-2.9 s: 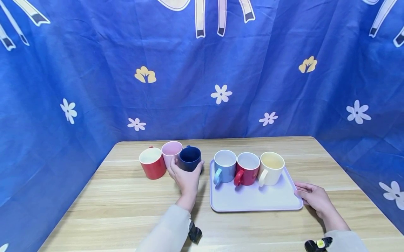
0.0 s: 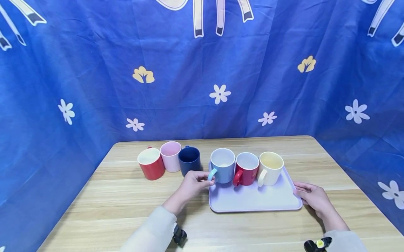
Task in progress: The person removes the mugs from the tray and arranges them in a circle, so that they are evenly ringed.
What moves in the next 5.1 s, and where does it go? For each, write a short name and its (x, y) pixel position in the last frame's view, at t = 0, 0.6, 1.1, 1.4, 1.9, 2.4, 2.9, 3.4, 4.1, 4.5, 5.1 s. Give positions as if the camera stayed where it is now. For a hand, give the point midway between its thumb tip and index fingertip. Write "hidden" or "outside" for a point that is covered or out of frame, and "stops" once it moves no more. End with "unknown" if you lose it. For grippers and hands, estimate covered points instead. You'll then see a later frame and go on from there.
light blue mug: (222, 166) (212, 179) (194, 185) (184, 187) (166, 186) (156, 186) (148, 184) stops
left hand: (204, 182) (185, 193) (164, 198) (153, 201) (137, 200) (126, 200) (118, 199) (116, 199) (115, 199) (115, 196) (112, 184)

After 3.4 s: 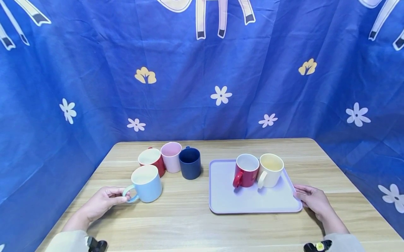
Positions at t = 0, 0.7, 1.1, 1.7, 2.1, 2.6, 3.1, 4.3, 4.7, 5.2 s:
left hand: (117, 199) (115, 199) (116, 196) (112, 183) (99, 169) (101, 156) (127, 153) (210, 168) (222, 175) (230, 182)

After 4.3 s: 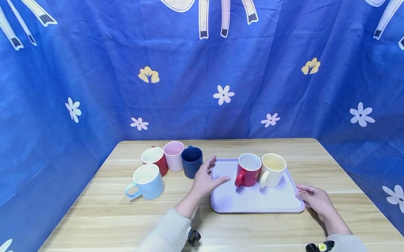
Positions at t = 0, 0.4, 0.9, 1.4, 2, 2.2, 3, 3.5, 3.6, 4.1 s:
glossy red mug with white inside: (249, 170) (249, 170) (249, 170) (249, 170) (247, 171) (243, 169) (217, 177) (200, 182) (196, 184) (182, 188)
left hand: (212, 167) (224, 174) (232, 181) (233, 182) (229, 182) (225, 181) (195, 190) (177, 196) (172, 198) (158, 204)

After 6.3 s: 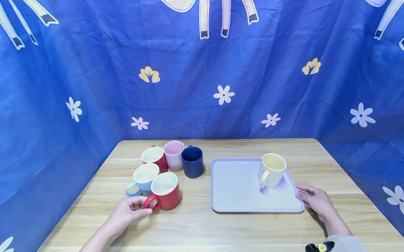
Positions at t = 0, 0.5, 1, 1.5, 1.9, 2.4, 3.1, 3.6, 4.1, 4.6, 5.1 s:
cream mug: (272, 170) (272, 170) (272, 170) (272, 170) (272, 170) (272, 170) (272, 170) (273, 170) (273, 170) (269, 170) (255, 169)
left hand: (141, 208) (134, 191) (140, 171) (172, 156) (197, 157) (226, 163) (251, 176) (257, 179) (258, 182) (254, 182) (240, 182)

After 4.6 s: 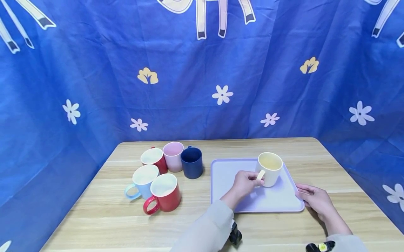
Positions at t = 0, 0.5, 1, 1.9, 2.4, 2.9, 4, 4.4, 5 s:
cream mug: (269, 169) (255, 168) (240, 167) (206, 174) (198, 179) (193, 182) (190, 182) stops
left hand: (254, 182) (239, 182) (224, 181) (193, 190) (188, 195) (184, 199) (181, 197) (180, 197) (177, 196)

